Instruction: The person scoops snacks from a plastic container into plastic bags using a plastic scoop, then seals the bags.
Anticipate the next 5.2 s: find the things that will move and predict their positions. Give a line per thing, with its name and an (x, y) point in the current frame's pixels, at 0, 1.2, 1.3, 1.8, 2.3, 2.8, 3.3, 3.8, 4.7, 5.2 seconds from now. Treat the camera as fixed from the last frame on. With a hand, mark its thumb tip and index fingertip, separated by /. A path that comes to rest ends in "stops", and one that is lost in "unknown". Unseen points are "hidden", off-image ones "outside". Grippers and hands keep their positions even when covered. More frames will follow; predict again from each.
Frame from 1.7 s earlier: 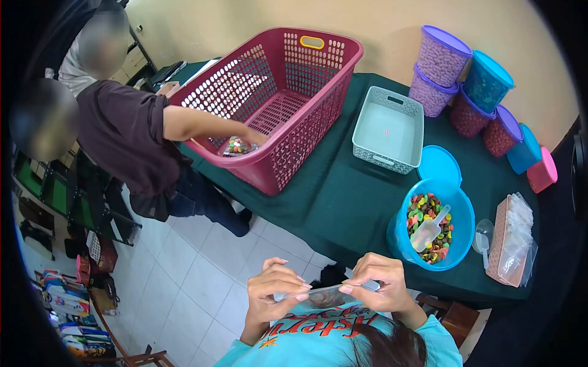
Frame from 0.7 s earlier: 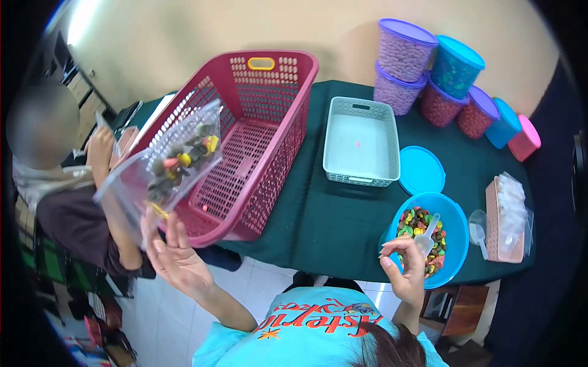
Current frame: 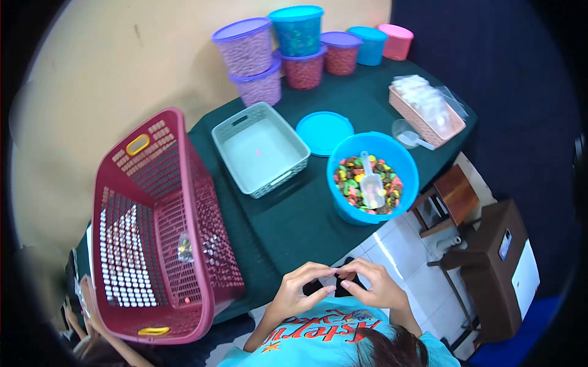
clear plastic zip bag: hidden hidden hidden hidden hidden (445, 111) (444, 132) (471, 144) (454, 219) (429, 192)
left hand: (332, 289)/(333, 273) (482, 222)/(485, 217) (484, 210)/(486, 207) (476, 152)/(476, 149) (464, 131)/(460, 128) (461, 128)/(456, 124) (458, 131)/(437, 114) (481, 152)/(449, 134) (470, 228)/(440, 209) (454, 237)/(411, 214)
right hand: (346, 283)/(342, 272) (488, 232)/(485, 220) (490, 223)/(487, 210) (483, 158)/(479, 150) (462, 120)/(457, 115) (446, 99)/(446, 94) (454, 121)/(453, 120) (467, 138)/(464, 123) (459, 200)/(459, 199) (431, 170)/(429, 172)

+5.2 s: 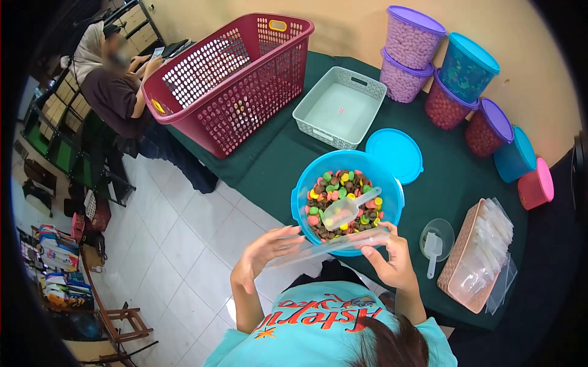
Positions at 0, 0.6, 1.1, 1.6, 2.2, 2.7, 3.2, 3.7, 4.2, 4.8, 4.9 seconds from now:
clear plastic zip bag: (323, 249) (337, 205) (291, 208) (289, 189) (285, 185) (286, 192) (290, 180) (294, 168) stops
large translucent plastic scoop: (345, 211) (345, 211) (345, 211) (345, 211) (342, 218) (375, 182) (347, 173) (331, 200) (359, 167) (349, 169) (339, 174)
left hand: (263, 287)/(289, 230) (277, 199)/(287, 189) (276, 230)/(322, 191) (270, 208)/(307, 176) (277, 192)/(295, 165) (282, 223)/(286, 162) (283, 208)/(282, 152) (283, 195)/(297, 147) (280, 187)/(299, 149) (285, 179)/(296, 149) (286, 180)/(297, 150)
right hand: (361, 251)/(357, 249) (375, 223)/(365, 223) (297, 233)/(305, 229) (356, 216)/(362, 205) (361, 216)/(360, 204) (379, 201)/(385, 183) (364, 188)/(361, 169) (347, 208)/(339, 193) (375, 181)/(373, 165) (368, 178)/(363, 165) (356, 176)/(351, 167)

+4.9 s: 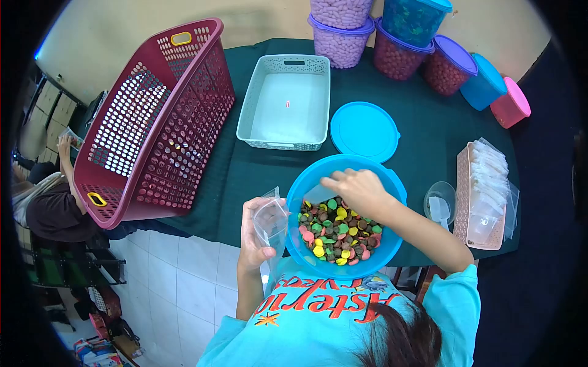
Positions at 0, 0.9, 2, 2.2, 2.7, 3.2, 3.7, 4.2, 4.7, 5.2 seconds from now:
clear plastic zip bag: (270, 231) (267, 228) (268, 227) (269, 227) (269, 228) (264, 229) (265, 225) (266, 225) (305, 237) (312, 229)
large translucent plastic scoop: (322, 193) (319, 199) (374, 241) (346, 229) (332, 205) (344, 227) (378, 214) (389, 223) (385, 224) (388, 214)
left hand: (275, 254)/(265, 197) (263, 249)/(269, 190) unknown
right hand: (343, 189)/(333, 181) (339, 198)/(325, 187) (392, 234)/(372, 227) (370, 229)/(350, 214) (355, 208)/(339, 193) (364, 227)/(355, 216) (407, 214)/(405, 208) (417, 232)/(422, 221) (440, 216)/(425, 223) (456, 174)/(437, 194)

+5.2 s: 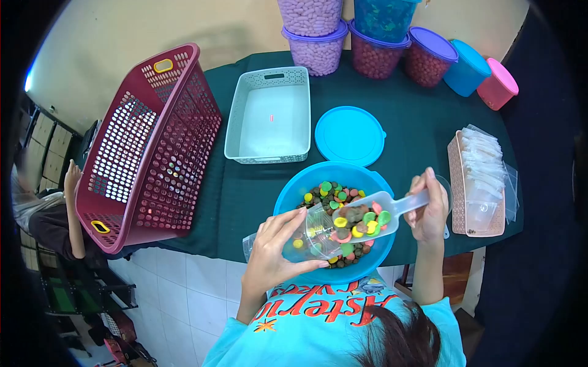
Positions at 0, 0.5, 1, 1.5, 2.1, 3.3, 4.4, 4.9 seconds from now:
clear plastic zip bag: (296, 239) (314, 243) (236, 251) (232, 244) (235, 241) (237, 239) (265, 242) (290, 232)
large translucent plastic scoop: (369, 217) (351, 230) (369, 227) (347, 236) (335, 237) (322, 242) (350, 198) (356, 206)
left hand: (321, 264)/(305, 212) (335, 268)/(320, 212) (217, 288)/(232, 213) (200, 261)/(228, 207) (203, 252)/(232, 207) (208, 250)/(235, 205) (287, 269)/(256, 217) (314, 259)/(284, 210)
right hand: (436, 167)/(419, 191) (397, 171)/(387, 209) (357, 204)/(364, 211) (334, 205)/(345, 221) (333, 186)/(339, 213) (331, 181)/(332, 205) (375, 123)/(368, 152) (442, 147)/(398, 192)

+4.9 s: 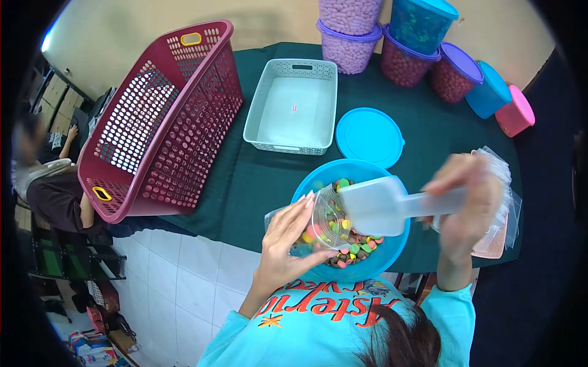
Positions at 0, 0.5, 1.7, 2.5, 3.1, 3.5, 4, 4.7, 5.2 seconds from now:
clear plastic zip bag: (312, 224) (254, 218) (340, 239) (320, 266) (259, 265) (246, 256) (93, 153) hidden hidden
large translucent plastic scoop: (379, 206) (365, 213) (366, 207) stops
left hand: (331, 254)/(311, 201) (196, 212)/(241, 174) (321, 202)/(327, 208) (318, 242)/(321, 238) (237, 239)/(238, 236) (225, 235)/(226, 235) (120, 203)/(125, 176) (336, 286)/(352, 272) (467, 282)/(470, 273)
right hand: (485, 161)/(437, 196) (397, 188)/(397, 177) (360, 208)/(357, 208) (330, 244)/(330, 244) (284, 242)/(286, 243) (274, 236)/(284, 244) (283, 242)/(289, 231) (379, 300)/(383, 297) (490, 260)/(490, 257)

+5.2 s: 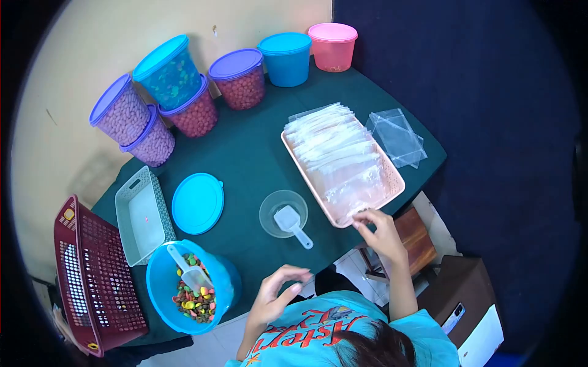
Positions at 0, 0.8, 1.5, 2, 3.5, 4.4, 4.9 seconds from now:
clear plastic zip bag: hidden (351, 187) (210, 291) (129, 295) (131, 302) (135, 300) (141, 298)
left hand: (300, 287)/(306, 273) (350, 248)/(345, 228) (225, 306)/(213, 278) (121, 309)/(110, 292) (156, 319)/(120, 283) (166, 308)/(123, 276) (136, 302)/(117, 280)
right hand: (359, 224)/(357, 221) (359, 183)/(357, 174) (227, 275)/(224, 267) (158, 299)/(160, 297) (133, 297)/(134, 294) (143, 296)/(139, 288) (150, 284)/(150, 281)

